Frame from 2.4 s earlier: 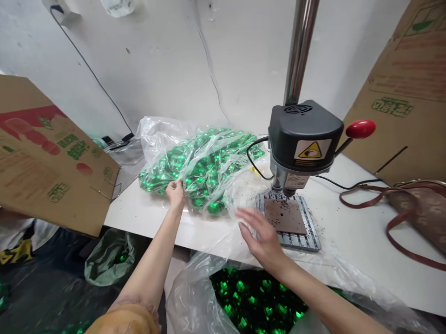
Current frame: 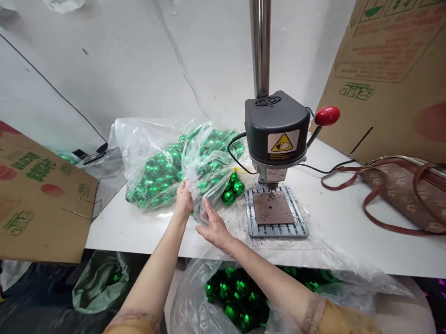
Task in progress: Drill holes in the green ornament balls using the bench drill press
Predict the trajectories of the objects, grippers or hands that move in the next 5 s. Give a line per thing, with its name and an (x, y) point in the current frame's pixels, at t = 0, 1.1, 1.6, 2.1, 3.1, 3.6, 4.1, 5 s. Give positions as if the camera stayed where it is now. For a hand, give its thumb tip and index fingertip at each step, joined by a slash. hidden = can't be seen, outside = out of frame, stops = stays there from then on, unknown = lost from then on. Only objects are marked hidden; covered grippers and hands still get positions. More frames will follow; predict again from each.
wide open plastic bag of green balls: (254, 299) (254, 299) (254, 299) (266, 302) (282, 306) stops
drill press lever with red knob: (324, 119) (324, 119) (324, 119) (324, 119) (318, 115) (317, 116) (318, 118) (324, 169)
green ornament ball: (228, 197) (228, 197) (233, 193) (258, 207) (263, 198) (272, 201) stops
left hand: (194, 180)/(194, 182) (213, 184)/(216, 175) (239, 196)/(239, 187) (255, 199)/(250, 195) (268, 197)/(261, 187) (279, 209)/(270, 192) stops
right hand: (198, 227)/(203, 197) (221, 248)/(209, 234) (299, 223)/(285, 213) unknown

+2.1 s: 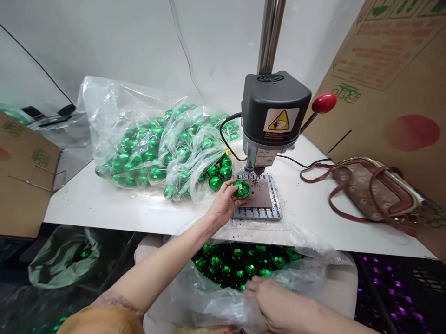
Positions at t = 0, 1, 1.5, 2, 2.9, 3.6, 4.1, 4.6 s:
wide open plastic bag of green balls: (243, 269) (251, 275) stops
drill press lever with red knob: (321, 107) (313, 103) (311, 104) (312, 106) (308, 156) (301, 166) (308, 142) (308, 142)
green ornament ball: (242, 190) (248, 183) (255, 187) (255, 187) (255, 187) (255, 188) (245, 223) hidden
left hand: (240, 182)/(236, 179) (252, 183)/(246, 173) (260, 194)/(255, 178) (262, 193)/(254, 180) (263, 193)/(255, 179) (262, 193)/(254, 180) (257, 232)/(252, 218) (230, 173)/(230, 166)

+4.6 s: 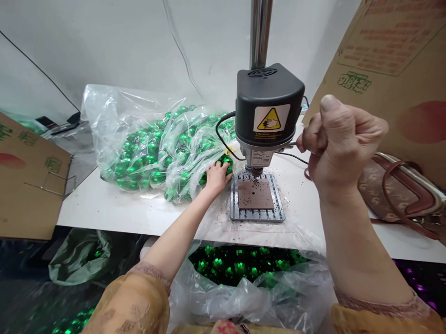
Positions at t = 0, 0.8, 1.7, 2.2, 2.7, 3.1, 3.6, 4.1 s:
drill press lever with red knob: (307, 141) (310, 143) (310, 152) (304, 162) (307, 148) (310, 134) (310, 136) (313, 136)
green ornament ball: (226, 171) (249, 185) (255, 189) (255, 188) (255, 189) (247, 224) hidden hidden
green ornament ball: (216, 183) (216, 183) (216, 183) (216, 183) (216, 183) (216, 183) (219, 182) (245, 186)
left hand: (231, 174)/(231, 166) (255, 190)/(247, 177) (262, 194)/(253, 181) (261, 194)/(253, 181) (262, 194)/(254, 181) (260, 230)/(253, 218) (226, 185)/(223, 176) (243, 184)/(239, 177)
right hand: (325, 100)/(319, 146) (329, 97)/(319, 148) (325, 131)/(320, 172) (307, 162)/(317, 188) unknown

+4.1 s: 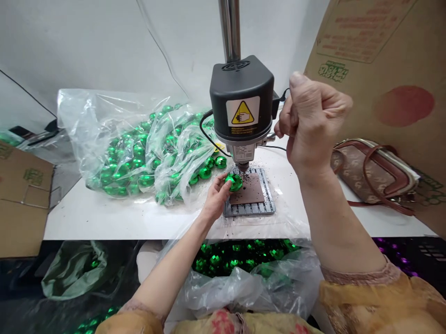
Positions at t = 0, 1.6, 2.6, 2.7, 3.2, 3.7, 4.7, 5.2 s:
drill press lever with red knob: (286, 128) (287, 143) (285, 131) (283, 124) (283, 125) (284, 126) (284, 127) (284, 129)
green ornament ball: (234, 183) (246, 184) (243, 184) (239, 189) hidden hidden hidden hidden
green ornament ball: (220, 162) (220, 162) (220, 162) (220, 162) (218, 163) (220, 163) (241, 180) (245, 184)
left hand: (232, 181)/(228, 175) (252, 192)/(243, 176) (251, 190)/(241, 177) (247, 194)/(237, 182) (222, 175)/(226, 172) (226, 163)/(221, 156) (245, 185)/(238, 174) (252, 191)/(243, 177)
right hand: (292, 73)/(292, 124) (296, 117)/(295, 160) (292, 88)/(292, 136) (288, 66)/(291, 121) (293, 69)/(293, 120) (297, 68)/(295, 120) (297, 65)/(296, 121) (293, 76)/(293, 128)

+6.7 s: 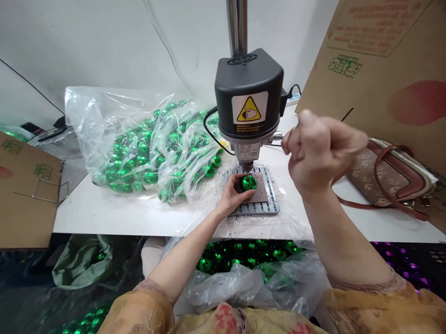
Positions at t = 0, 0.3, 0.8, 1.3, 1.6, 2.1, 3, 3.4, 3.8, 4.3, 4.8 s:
drill press lever with red knob: (293, 142) (293, 128) (293, 129) (294, 131) (295, 130) (295, 131) (291, 151) (291, 155) (293, 126) stops
green ornament ball: (249, 183) (242, 216) hidden hidden hidden hidden hidden hidden hidden hidden hidden
green ornament ball: (209, 171) (209, 171) (211, 166) (234, 180) (242, 181) (249, 183) (248, 183) (248, 184) (240, 201) hidden hidden
left hand: (256, 189)/(246, 175) (253, 228)/(245, 209) (214, 175)/(218, 170) (240, 181)/(236, 170) (246, 183)/(239, 172) (255, 189)/(247, 173) (254, 190)/(247, 175) (254, 190)/(246, 175) (249, 212)/(242, 197) (223, 166)/(225, 160) (227, 160)/(224, 154)
right hand: (303, 114)/(302, 158) (302, 77)/(302, 127) (307, 78)/(303, 130) (312, 74)/(303, 131) (313, 79)/(305, 131) (311, 82)/(303, 134) (296, 149)/(304, 177) (294, 153)/(302, 179) (306, 76)/(302, 128) (306, 80)/(301, 131) (310, 80)/(302, 132)

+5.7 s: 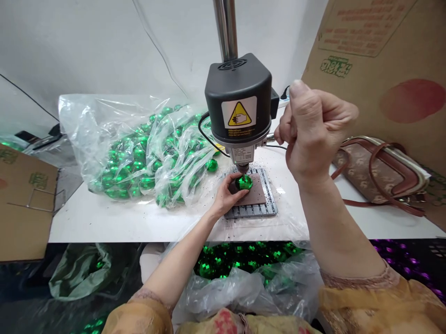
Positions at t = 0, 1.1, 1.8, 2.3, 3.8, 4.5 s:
drill press lever with red knob: (286, 132) (283, 141) (283, 152) (284, 144) (284, 128) (285, 128)
green ornament ball: (212, 166) (212, 166) (212, 166) (212, 166) (226, 183) (243, 184)
left hand: (249, 190)/(243, 175) (252, 192)/(243, 178) (251, 192)/(243, 178) (252, 192)/(243, 178) (228, 182)/(225, 175) (249, 190)/(243, 176)
right hand: (304, 85)/(292, 132) (297, 105)/(299, 154) (288, 149)/(301, 176) (289, 119)/(296, 160) (301, 66)/(295, 124) (298, 73)/(294, 126)

